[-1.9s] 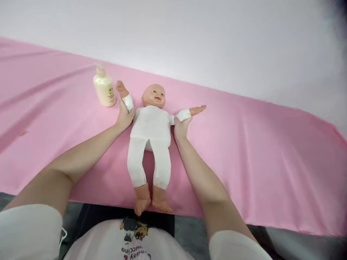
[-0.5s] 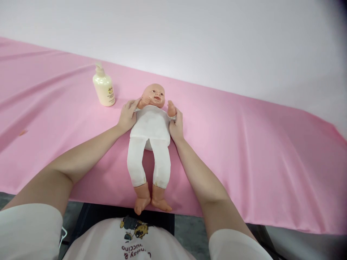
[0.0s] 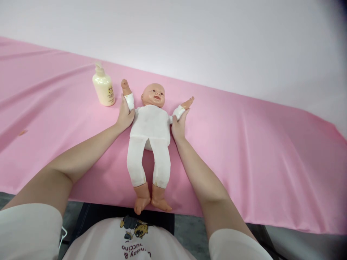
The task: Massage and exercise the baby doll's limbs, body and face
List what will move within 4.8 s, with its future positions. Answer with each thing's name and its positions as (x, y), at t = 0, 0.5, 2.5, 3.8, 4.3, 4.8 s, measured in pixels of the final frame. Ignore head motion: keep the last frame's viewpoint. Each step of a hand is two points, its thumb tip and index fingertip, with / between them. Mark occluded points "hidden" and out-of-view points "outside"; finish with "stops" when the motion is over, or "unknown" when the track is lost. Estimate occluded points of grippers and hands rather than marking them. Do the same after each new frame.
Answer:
left hand: (138, 106)/(127, 90) (136, 108)/(131, 100) (132, 117)/(131, 115) (133, 107)/(131, 101) (133, 107)/(132, 102) (133, 108)/(134, 102)
right hand: (174, 114)/(186, 105) (172, 115)/(178, 108) (173, 124)/(172, 122) (169, 116)/(168, 113) (175, 114)/(179, 110) (172, 114)/(180, 102)

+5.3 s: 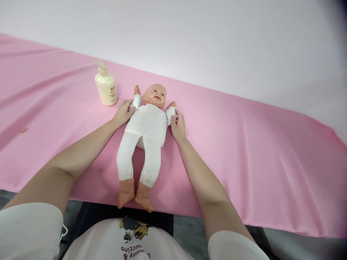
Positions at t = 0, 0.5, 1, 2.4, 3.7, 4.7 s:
left hand: (135, 108)/(135, 102) (135, 108)/(136, 102) (135, 111)/(133, 98) (137, 116)/(131, 114) (136, 111)/(135, 106) (136, 115)/(132, 111)
right hand: (172, 115)/(174, 109) (171, 115)/(171, 108) (172, 115)/(177, 106) (171, 125)/(175, 127) (172, 116)/(175, 109) (171, 125)/(176, 125)

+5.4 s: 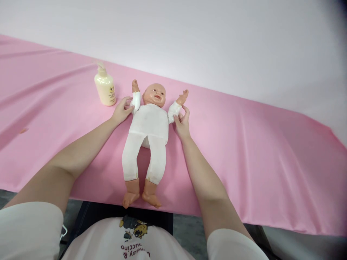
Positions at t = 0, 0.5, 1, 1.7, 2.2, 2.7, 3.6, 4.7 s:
left hand: (134, 107)/(133, 99) (135, 108)/(136, 104) (133, 109)/(134, 102) (132, 115)/(133, 112) (136, 111)/(135, 102) (134, 108)/(133, 105) (135, 111)/(134, 102) (135, 111)/(135, 102)
right hand: (174, 115)/(180, 106) (171, 115)/(171, 111) unknown

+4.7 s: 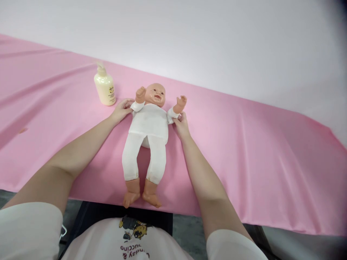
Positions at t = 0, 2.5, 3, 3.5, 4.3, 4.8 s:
left hand: (135, 111)/(135, 102) (136, 111)/(133, 100) (134, 112)/(133, 101) (134, 114)/(132, 109) (135, 107)/(134, 101) (135, 108)/(137, 102)
right hand: (171, 116)/(176, 112) (172, 115)/(174, 110) (172, 118)/(176, 109) (172, 121)/(177, 121) (173, 115)/(177, 112) (173, 115)/(177, 111)

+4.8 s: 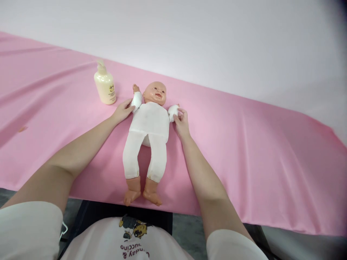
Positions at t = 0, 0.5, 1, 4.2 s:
left hand: (136, 107)/(138, 100) (135, 109)/(137, 107) (136, 110)/(137, 103) (131, 111)/(130, 107)
right hand: (174, 114)/(177, 110) (172, 115)/(173, 109) (171, 116)/(176, 107) (172, 120)/(175, 120)

